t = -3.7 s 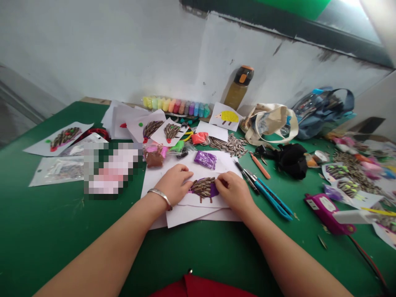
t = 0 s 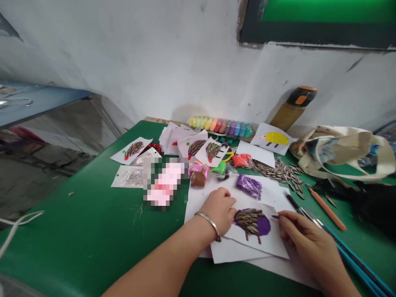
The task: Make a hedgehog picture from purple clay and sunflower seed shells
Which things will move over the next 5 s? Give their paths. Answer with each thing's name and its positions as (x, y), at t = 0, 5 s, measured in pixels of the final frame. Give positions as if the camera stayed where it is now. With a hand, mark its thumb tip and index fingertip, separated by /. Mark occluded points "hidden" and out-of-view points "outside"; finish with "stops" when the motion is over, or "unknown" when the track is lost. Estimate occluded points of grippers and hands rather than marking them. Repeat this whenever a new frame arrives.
left hand: (234, 208)/(236, 209) (261, 259)/(251, 216)

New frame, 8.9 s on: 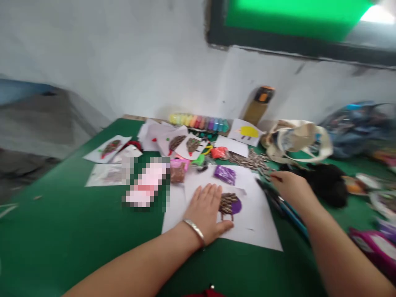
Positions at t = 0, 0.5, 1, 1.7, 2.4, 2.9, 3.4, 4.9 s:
striped sunflower seed shell: hidden hidden (225, 196) (240, 202) (235, 199) (237, 202) (237, 200) hidden
right hand: (273, 178)/(269, 179) (267, 181)/(265, 179) (227, 200)/(225, 202) (247, 203)/(240, 202) (243, 203)/(237, 210) (242, 204)/(236, 203) (243, 202)/(238, 205) (229, 177)/(224, 176)

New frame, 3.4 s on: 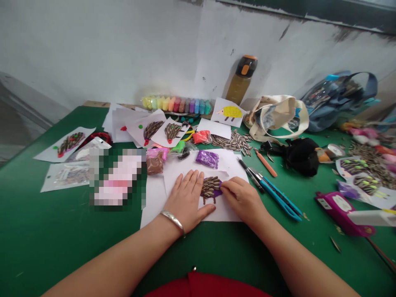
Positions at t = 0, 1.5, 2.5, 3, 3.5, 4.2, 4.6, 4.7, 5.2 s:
right hand: (223, 186)/(219, 190) (207, 163)/(202, 163) (227, 192)/(222, 193) (223, 191)/(219, 193) (220, 192)/(216, 195) (222, 195)/(220, 198) (223, 194)/(221, 196) (223, 194)/(220, 196) (254, 153)/(250, 155)

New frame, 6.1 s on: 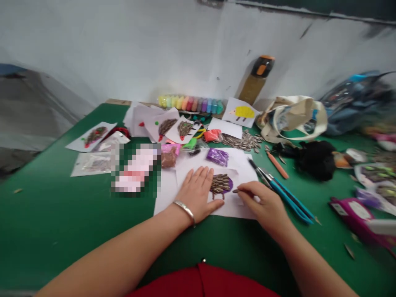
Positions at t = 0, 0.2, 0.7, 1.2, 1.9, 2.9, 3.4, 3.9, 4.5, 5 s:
striped sunflower seed shell: (236, 191) (233, 190) (229, 189) (226, 190) (228, 191) (228, 190) hidden hidden hidden hidden
right hand: (242, 192)/(238, 192) (239, 191)/(234, 191) (234, 190)/(229, 190) (232, 192)/(226, 193) (233, 194)/(230, 196) (234, 191)/(230, 195) (238, 185)/(232, 180) (235, 182)/(228, 177) stops

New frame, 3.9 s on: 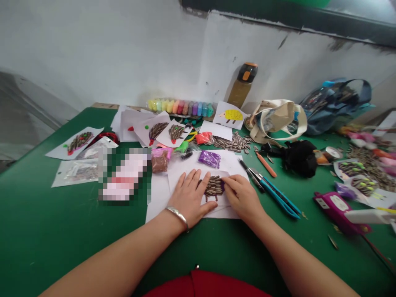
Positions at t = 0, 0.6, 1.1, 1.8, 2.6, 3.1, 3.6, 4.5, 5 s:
striped sunflower seed shell: hidden hidden hidden hidden hidden hidden (233, 172) (224, 179) (222, 179)
right hand: (226, 184)/(219, 179) (226, 184)/(218, 179) (225, 186)/(218, 181) (226, 187)/(218, 181) (248, 159)/(241, 160) (249, 151)/(244, 152) (239, 171)/(234, 170) (229, 180)/(224, 179) (228, 178)/(222, 180)

